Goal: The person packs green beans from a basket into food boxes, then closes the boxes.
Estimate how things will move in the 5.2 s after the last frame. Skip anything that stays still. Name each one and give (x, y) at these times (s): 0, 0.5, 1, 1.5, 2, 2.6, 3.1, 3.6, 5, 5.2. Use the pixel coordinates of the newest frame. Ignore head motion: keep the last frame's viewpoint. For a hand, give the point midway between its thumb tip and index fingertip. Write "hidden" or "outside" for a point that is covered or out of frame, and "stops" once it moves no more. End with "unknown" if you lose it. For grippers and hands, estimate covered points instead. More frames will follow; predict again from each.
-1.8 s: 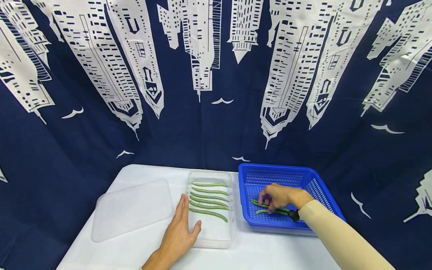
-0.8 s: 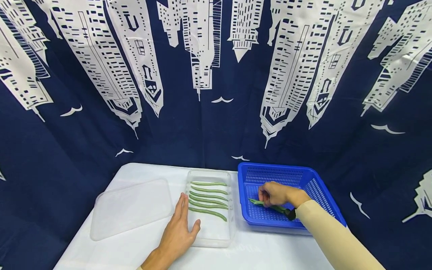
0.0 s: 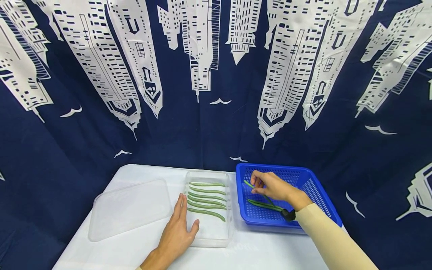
green bean: (261, 193) (254, 191) (242, 192) (226, 200) (212, 208) (206, 216) stops
right hand: (257, 189) (248, 188) (237, 190) (221, 198) (206, 207) (200, 217) (200, 219) (199, 218) (245, 191) (253, 192)

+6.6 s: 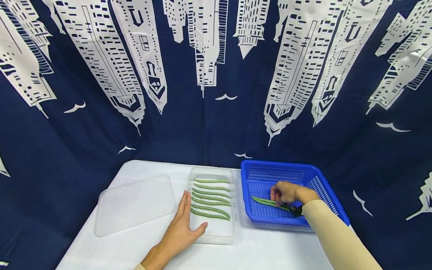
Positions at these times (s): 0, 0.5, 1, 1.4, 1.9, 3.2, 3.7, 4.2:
green bean: (273, 202) (270, 194) (269, 190) (268, 189) (268, 190) (222, 210) (212, 216) (210, 220)
right hand: (281, 204) (276, 197) (275, 193) (271, 191) (268, 192) (231, 210) (218, 217) (218, 220)

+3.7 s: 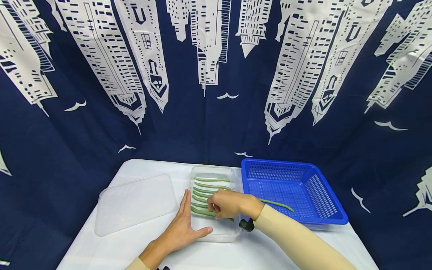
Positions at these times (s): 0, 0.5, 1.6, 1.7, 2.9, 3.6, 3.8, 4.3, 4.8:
right hand: (219, 215) (219, 219) (220, 219) (220, 218) (253, 190) (269, 201) (271, 205) (272, 207) (272, 202)

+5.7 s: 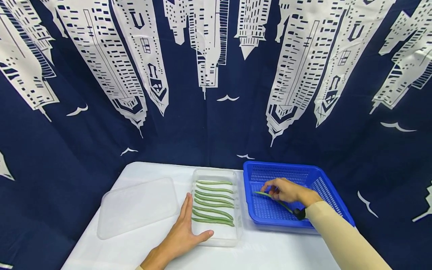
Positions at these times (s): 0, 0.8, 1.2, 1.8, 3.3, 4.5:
green bean: (275, 199) (268, 190) (257, 192) (236, 199) (215, 226) (214, 228)
right hand: (272, 196) (264, 187) (254, 189) (236, 197) (210, 226) (211, 226)

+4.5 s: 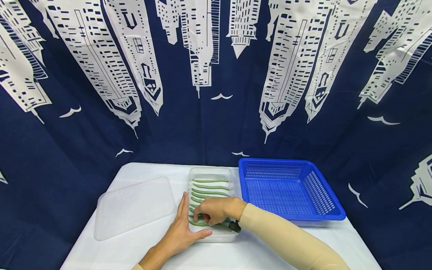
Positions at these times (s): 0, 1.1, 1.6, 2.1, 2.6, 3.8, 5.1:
translucent plastic lid: (135, 207) (135, 207) (135, 207) (135, 207) (135, 207) (135, 206) (146, 172)
left hand: (202, 210) (203, 210) (200, 209) (171, 200) (133, 201) (121, 202) (112, 177)
right hand: (208, 223) (207, 213) (214, 208) (196, 205) (169, 198) (160, 201) (192, 159)

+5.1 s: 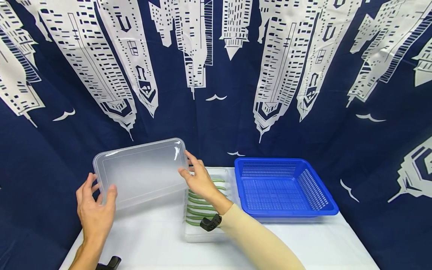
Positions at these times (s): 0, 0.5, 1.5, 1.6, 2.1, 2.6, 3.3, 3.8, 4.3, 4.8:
translucent plastic lid: (142, 173) (164, 167) (186, 169) (192, 169) (199, 176) (201, 181) (205, 186) (206, 191) (207, 193) (209, 197)
left hand: (108, 179) (129, 174) (170, 182) (176, 185) (191, 197) (188, 195) (187, 202) (191, 210) (195, 216) (197, 218)
right hand: (188, 159) (208, 155) (219, 156) (218, 157) (219, 167) (227, 176) (234, 189) (234, 195) (236, 199) (237, 202)

